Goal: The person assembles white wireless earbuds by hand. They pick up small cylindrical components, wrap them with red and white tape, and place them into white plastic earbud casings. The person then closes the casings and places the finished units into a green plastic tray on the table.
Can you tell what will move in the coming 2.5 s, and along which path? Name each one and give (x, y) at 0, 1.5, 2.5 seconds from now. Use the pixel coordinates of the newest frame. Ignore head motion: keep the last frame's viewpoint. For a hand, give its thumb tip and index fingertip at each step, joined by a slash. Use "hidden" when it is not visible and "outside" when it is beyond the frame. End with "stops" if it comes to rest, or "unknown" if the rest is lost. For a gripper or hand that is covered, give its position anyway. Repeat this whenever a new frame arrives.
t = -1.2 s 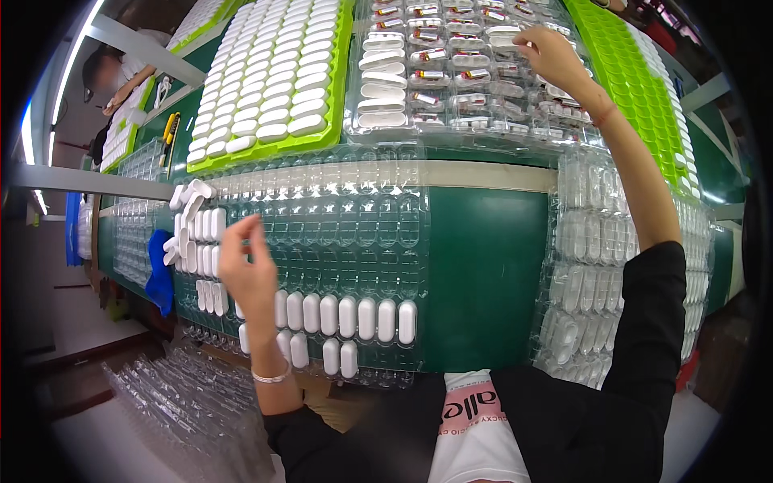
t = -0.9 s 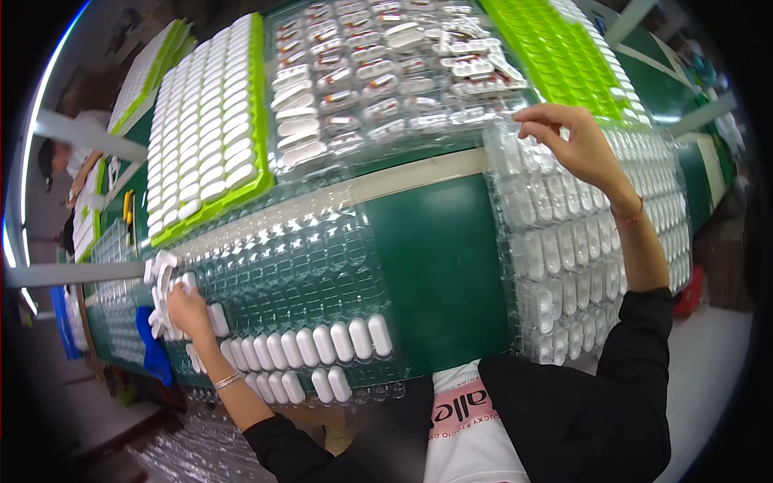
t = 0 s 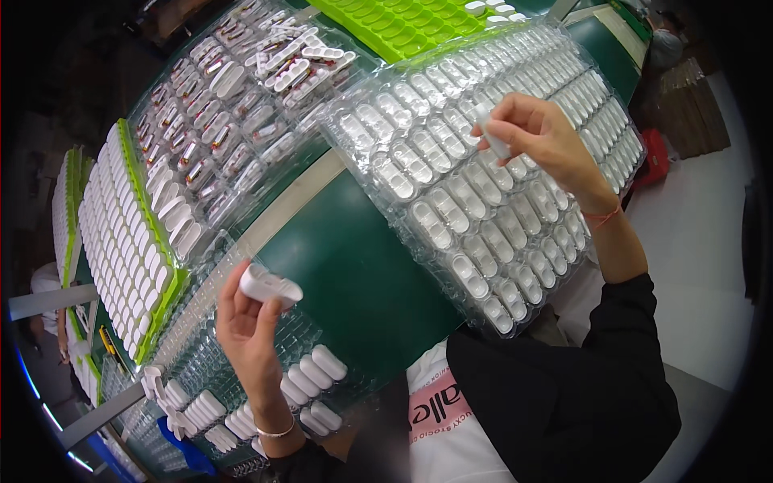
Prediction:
white earbud case body shell: (271, 286) (312, 278) (322, 281)
small white earbud case lid: (493, 133) (338, 243) (339, 246)
left hand: (273, 297)/(244, 262) (318, 294)/(290, 249) (334, 300)/(303, 255)
right hand: (492, 125)/(487, 134) (361, 269)/(339, 251) (361, 268)/(340, 252)

